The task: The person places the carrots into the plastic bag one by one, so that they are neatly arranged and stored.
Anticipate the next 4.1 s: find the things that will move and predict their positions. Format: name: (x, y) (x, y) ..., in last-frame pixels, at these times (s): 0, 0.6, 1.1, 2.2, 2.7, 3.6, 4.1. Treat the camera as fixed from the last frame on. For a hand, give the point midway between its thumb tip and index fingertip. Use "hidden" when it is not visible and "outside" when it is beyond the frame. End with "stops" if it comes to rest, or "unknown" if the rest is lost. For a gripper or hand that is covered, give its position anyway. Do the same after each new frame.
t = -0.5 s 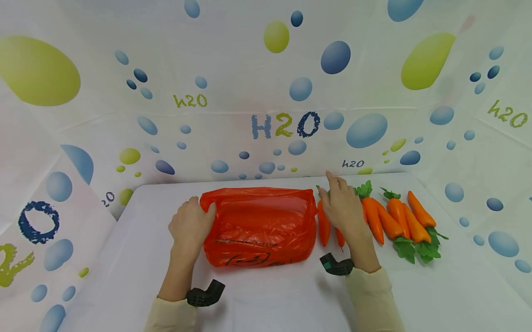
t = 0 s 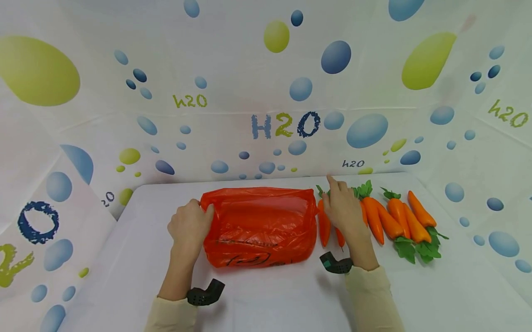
orange carrot with flat green leaves: (323, 224) (323, 224) (323, 224) (322, 222) (322, 222) (325, 213) (328, 204)
right hand: (320, 185) (319, 194) (319, 199) (314, 209) (314, 209) (320, 201) (323, 195)

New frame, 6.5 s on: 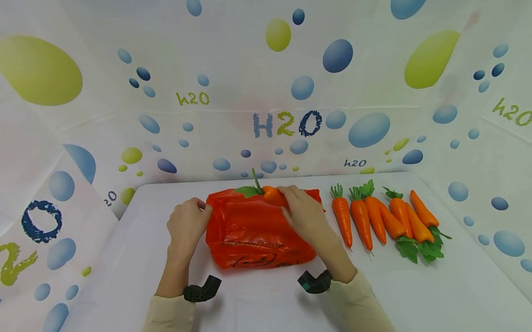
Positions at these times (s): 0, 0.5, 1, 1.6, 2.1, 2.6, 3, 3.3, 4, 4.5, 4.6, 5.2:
orange carrot with flat green leaves: (277, 198) (270, 205) (271, 214) (270, 221) (270, 224) (271, 215) (270, 213) (275, 212) stops
right hand: (274, 199) (269, 207) (273, 220) (271, 225) (270, 228) (272, 224) (272, 224) (271, 224) (272, 217) (277, 208) (278, 207) (289, 196)

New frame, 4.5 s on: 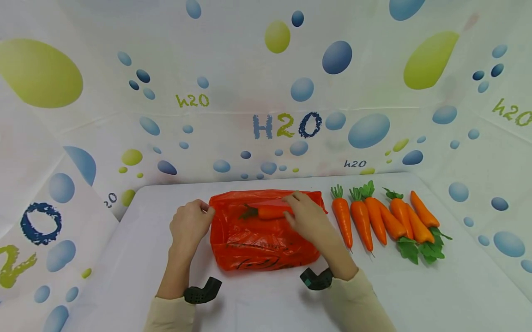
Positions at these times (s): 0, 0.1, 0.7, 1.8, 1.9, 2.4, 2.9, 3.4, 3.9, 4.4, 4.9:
right hand: (277, 208) (278, 207) (289, 196) (315, 187) (318, 187) (325, 188) (328, 190) (329, 193) (330, 199) (331, 203) (332, 206)

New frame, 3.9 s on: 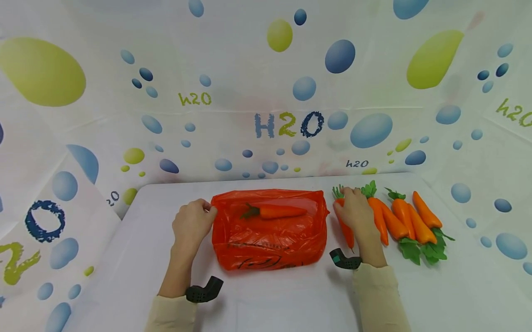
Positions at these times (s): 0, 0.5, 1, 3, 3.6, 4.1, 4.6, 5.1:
orange carrot with short green stalks: (343, 224) (343, 224) (343, 222) (342, 211) (342, 204) (343, 202) (343, 200) (343, 198)

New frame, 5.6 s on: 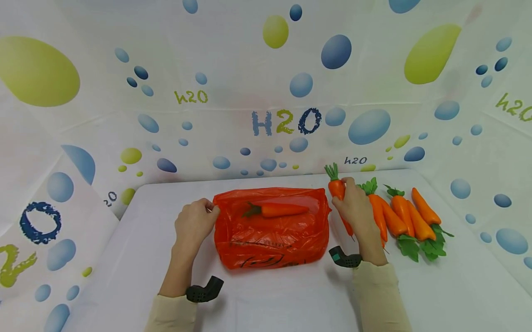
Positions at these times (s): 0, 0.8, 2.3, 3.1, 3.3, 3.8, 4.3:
orange carrot with short green stalks: (341, 202) (340, 199) (340, 192) (341, 177) (340, 175) (335, 173) (323, 180)
right hand: (333, 189) (332, 186) (333, 179) (334, 166) (335, 164) (328, 163) (316, 171)

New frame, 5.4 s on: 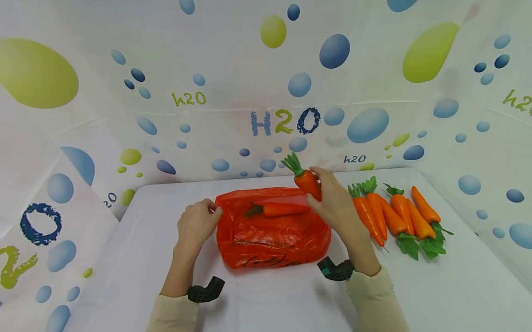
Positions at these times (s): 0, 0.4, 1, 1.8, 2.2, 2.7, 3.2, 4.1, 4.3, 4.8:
orange carrot with short green stalks: (312, 186) (308, 188) (299, 191) (273, 205) (266, 212) (269, 219) (272, 223) stops
right hand: (304, 182) (299, 183) (291, 188) (267, 203) (259, 210) (263, 217) (266, 221) (271, 222) (271, 221) (271, 216)

